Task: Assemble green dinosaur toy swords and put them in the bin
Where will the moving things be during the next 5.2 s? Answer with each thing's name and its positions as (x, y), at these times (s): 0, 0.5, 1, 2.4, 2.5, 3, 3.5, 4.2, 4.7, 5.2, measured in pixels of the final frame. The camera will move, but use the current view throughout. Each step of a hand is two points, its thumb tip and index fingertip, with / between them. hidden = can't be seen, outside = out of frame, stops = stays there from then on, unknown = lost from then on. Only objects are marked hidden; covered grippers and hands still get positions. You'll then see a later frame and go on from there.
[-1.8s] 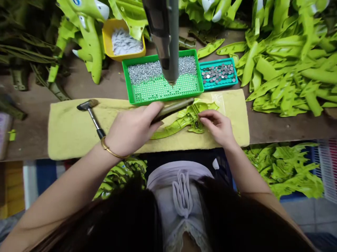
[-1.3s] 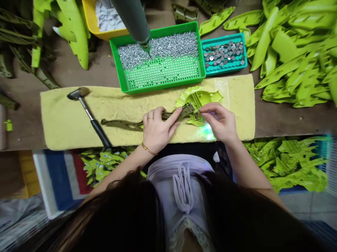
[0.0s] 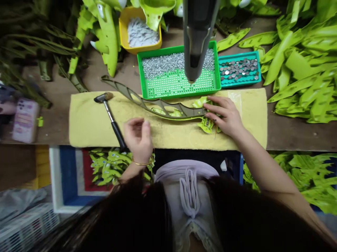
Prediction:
olive curved lattice blade: (156, 109) (157, 112) (162, 114) (159, 115) (159, 115) (159, 114) (158, 115) (149, 109) stops
green dinosaur head back shell: (206, 114) (203, 115) (214, 113) stops
left hand: (151, 117)/(148, 114) (153, 111)/(152, 119) (204, 121)/(201, 115) (205, 134)/(203, 127) (204, 130)/(201, 126) (204, 125)/(201, 125) (208, 124)/(200, 126) (196, 120)/(194, 123) (193, 129)/(194, 121) (192, 129)/(195, 121)
right hand: (205, 115)/(201, 106) (202, 117)/(200, 109) (204, 128)/(205, 114) (213, 130)/(212, 127) (214, 125)/(213, 122) (208, 134)/(209, 133) (210, 131)/(209, 130) (201, 128)/(201, 128) outside unknown

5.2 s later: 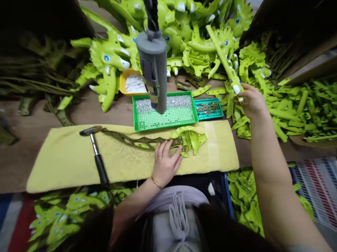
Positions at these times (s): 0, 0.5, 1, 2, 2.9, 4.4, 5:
olive curved lattice blade: (142, 143) (142, 143) (142, 143) (133, 138) (109, 148) (136, 154) (136, 154)
green dinosaur head back shell: (188, 140) (188, 140) (188, 140) (175, 153) (183, 156) hidden hidden
green dinosaur head shell with blue eye: hidden (218, 133) (184, 141) (180, 141) (180, 142) (185, 148) (185, 148)
left hand: (180, 157)/(182, 150) (164, 162)/(164, 156) (146, 159)/(144, 156) (152, 143)/(148, 145) (162, 158)/(160, 150) (191, 150)/(186, 131) (192, 149)/(183, 127)

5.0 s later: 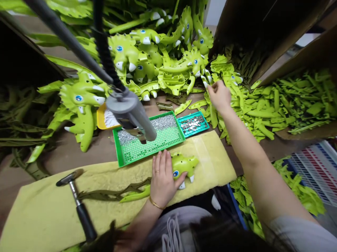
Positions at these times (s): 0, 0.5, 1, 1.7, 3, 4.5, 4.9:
olive curved lattice blade: (124, 192) (124, 192) (119, 201) (127, 196) (84, 213) (141, 197) (143, 191)
green dinosaur head shell with blue eye: (178, 170) (178, 170) (181, 165) (183, 168) (168, 164) (176, 170) (171, 172)
olive curved lattice blade: hidden hidden (265, 134) (255, 141) (205, 112) (227, 117) (214, 110)
left hand: (185, 170)/(170, 151) (183, 168)/(173, 151) (186, 175)/(182, 159) (194, 177)/(185, 161) (179, 168)/(176, 152) (193, 182)/(185, 155) (190, 183)/(184, 154)

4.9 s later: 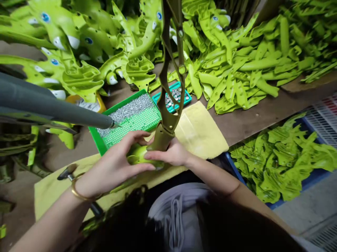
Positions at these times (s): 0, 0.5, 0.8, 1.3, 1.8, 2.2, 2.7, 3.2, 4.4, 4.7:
olive curved lattice blade: (118, 181) (128, 168) (121, 168) (90, 181) (89, 193) (84, 198) (81, 199) (86, 195) (89, 188) (81, 192)
green dinosaur head shell with blue eye: (138, 157) (152, 154) (149, 155) (168, 151) (157, 163) (154, 168) (152, 169) (150, 168) (143, 173) (140, 175)
olive curved lattice blade: (172, 70) (182, 68) (186, 93) (201, 86) (188, 101) (189, 102) (187, 105) (184, 100) (185, 120) (181, 120)
small green curved cover: hidden hidden hidden (222, 93) (203, 106) (191, 116) (188, 117) (185, 111) (180, 128) (176, 128)
small green curved cover: hidden hidden hidden hidden hidden hidden hidden hidden (255, 47) (277, 30)
left hand: (156, 165)/(151, 135) (175, 140)/(166, 134) (177, 137)/(174, 124) (191, 118)/(187, 114) (182, 124)/(179, 121) (181, 128)/(179, 109) (178, 129)/(178, 112) (175, 131)/(173, 111) (179, 145)/(175, 137) (175, 145)/(173, 137)
right hand: (143, 158)/(145, 148) (152, 140)/(156, 137) (236, 92)/(241, 87) (219, 106)/(206, 107) (209, 107)/(200, 113) (195, 108)/(186, 105) (191, 110)/(185, 108) (179, 121)/(178, 114) (273, 53)/(274, 56) (285, 51)/(282, 53)

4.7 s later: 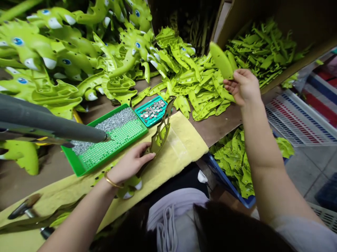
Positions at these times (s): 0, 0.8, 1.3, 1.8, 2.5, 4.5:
olive curved lattice blade: (55, 216) (45, 208) (53, 209) (55, 207) (59, 203) (44, 205)
green dinosaur head shell with blue eye: (124, 188) (114, 176) (128, 185) (128, 184) (128, 182) (125, 180)
olive curved lattice blade: (163, 130) (168, 132) (165, 134) (166, 130) (166, 124) (168, 117)
small green curved cover: (222, 63) (164, 150) (165, 148) (161, 144) (165, 137) (165, 134)
left hand: (159, 153)/(157, 146) (167, 154)/(166, 150) (164, 148)/(160, 153) unknown
right hand: (230, 75)/(229, 77) (166, 153)/(153, 149) (167, 156)/(161, 144) (162, 148)/(164, 136) (159, 147)/(157, 145) (166, 133)/(170, 142)

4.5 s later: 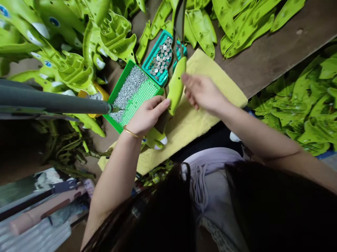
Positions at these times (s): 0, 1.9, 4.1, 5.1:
olive curved lattice blade: (103, 153) (77, 167) stops
green dinosaur head shell with blue eye: (151, 138) (133, 142) stops
olive curved lattice blade: (175, 52) (143, 127) stops
small green curved cover: (177, 85) hidden (140, 124) (140, 124)
gray electric screwdriver: (47, 100) (99, 48) (106, 30) (116, 113)
left hand: (175, 100)/(171, 107) (154, 144)/(156, 143) unknown
right hand: (174, 79)/(185, 95) (96, 81)/(99, 60) (109, 73)/(105, 46) (106, 128)/(91, 104)

